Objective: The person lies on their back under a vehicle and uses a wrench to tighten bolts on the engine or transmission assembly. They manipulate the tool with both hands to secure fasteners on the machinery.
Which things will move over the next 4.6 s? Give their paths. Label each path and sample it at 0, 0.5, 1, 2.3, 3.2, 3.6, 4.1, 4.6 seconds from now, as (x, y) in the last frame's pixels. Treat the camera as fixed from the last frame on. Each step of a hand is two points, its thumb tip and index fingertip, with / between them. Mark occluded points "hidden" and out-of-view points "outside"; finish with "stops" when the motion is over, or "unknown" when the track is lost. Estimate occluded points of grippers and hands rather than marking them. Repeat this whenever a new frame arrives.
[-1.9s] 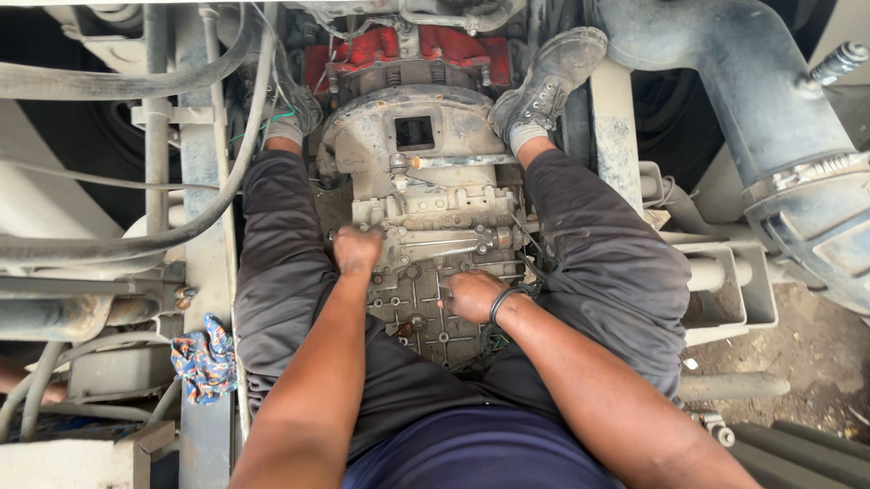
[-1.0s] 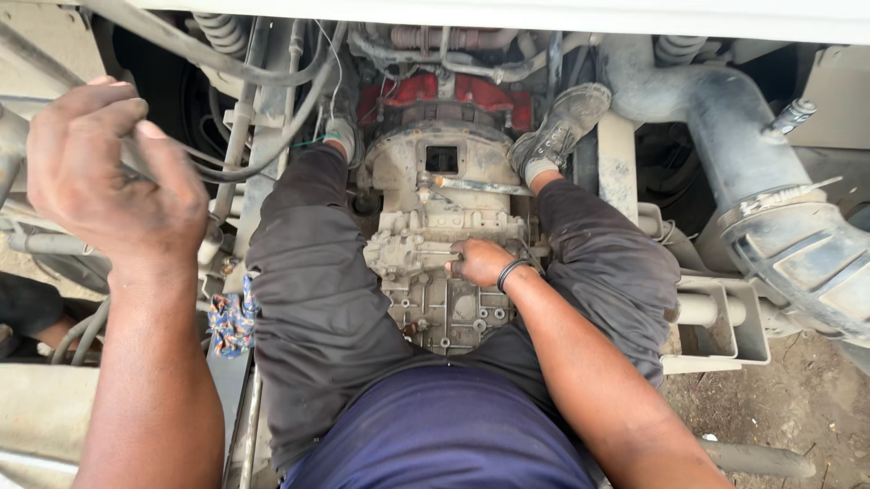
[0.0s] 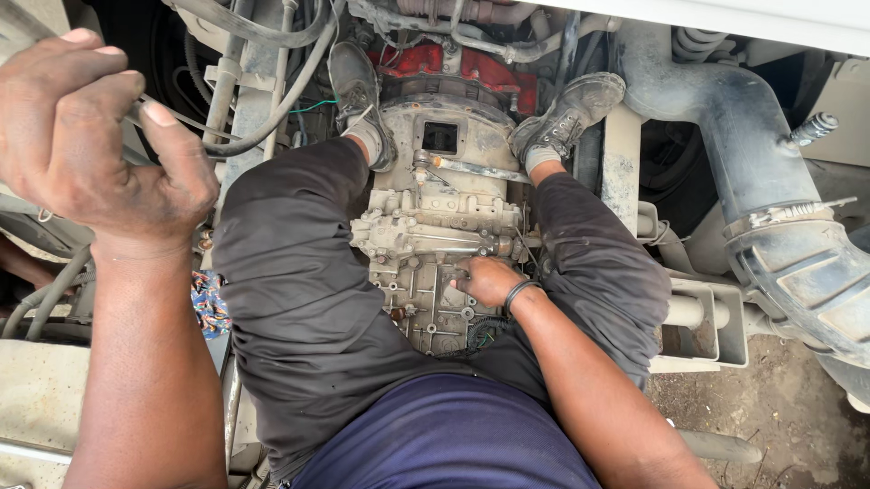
left hand: (146, 104)/(139, 81) (155, 102)/(153, 76) (111, 162)/(133, 136) (115, 155)/(114, 120) (144, 132)/(137, 87) (131, 164)/(126, 131) (147, 155)/(134, 122) (151, 142)/(140, 120)
right hand: (453, 284)/(460, 267) (449, 284)/(457, 269) (473, 241)/(479, 235) (448, 276)/(453, 260) (442, 294)/(446, 278) (447, 298)/(452, 288) (443, 298)/(448, 288) (441, 288)/(445, 275)

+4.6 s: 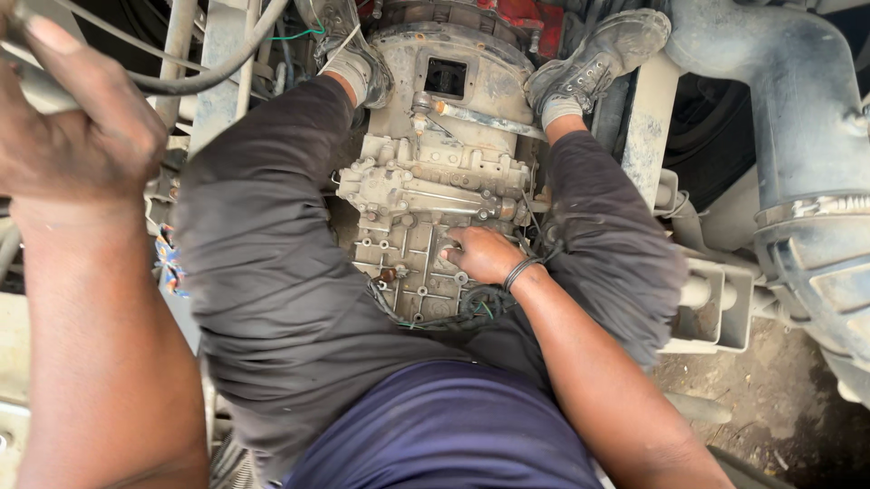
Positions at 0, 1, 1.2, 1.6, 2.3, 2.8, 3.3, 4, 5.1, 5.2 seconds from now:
left hand: (51, 62)/(25, 26) (149, 115)/(127, 83) (391, 123)/(377, 104) (391, 186)/(361, 205) (396, 196)/(387, 214) (398, 192)/(386, 208) (395, 190)/(385, 208) (393, 188)/(386, 209) (394, 186)/(383, 203) (395, 185)/(382, 203)

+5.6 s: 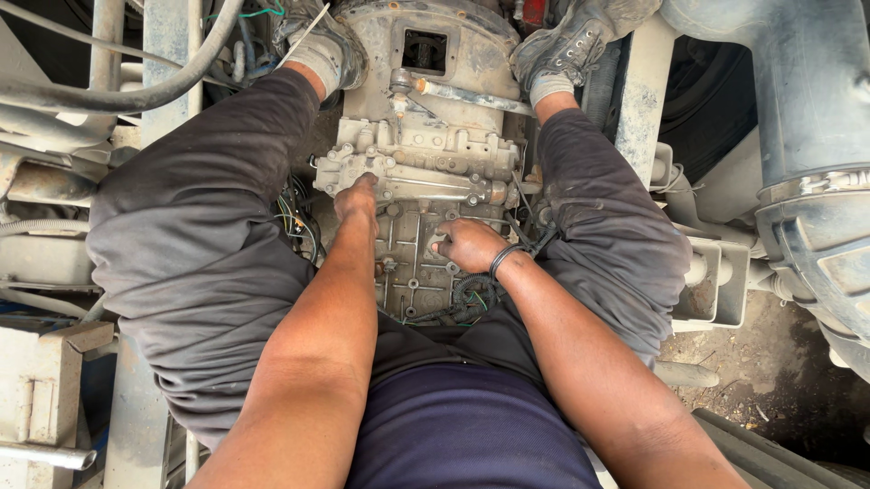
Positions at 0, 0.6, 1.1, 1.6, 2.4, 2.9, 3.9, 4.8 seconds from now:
left hand: (375, 177)/(360, 195) (372, 166)/(361, 183) (363, 159)/(359, 181) (367, 160)/(360, 178) (384, 178)/(368, 189) (399, 186)/(377, 194) (407, 185)/(385, 189) (411, 181)/(392, 187)
right hand: (433, 248)/(439, 232) (487, 181)/(488, 175) (549, 148)/(541, 143) (483, 202)/(477, 199) (444, 237)/(449, 221) stops

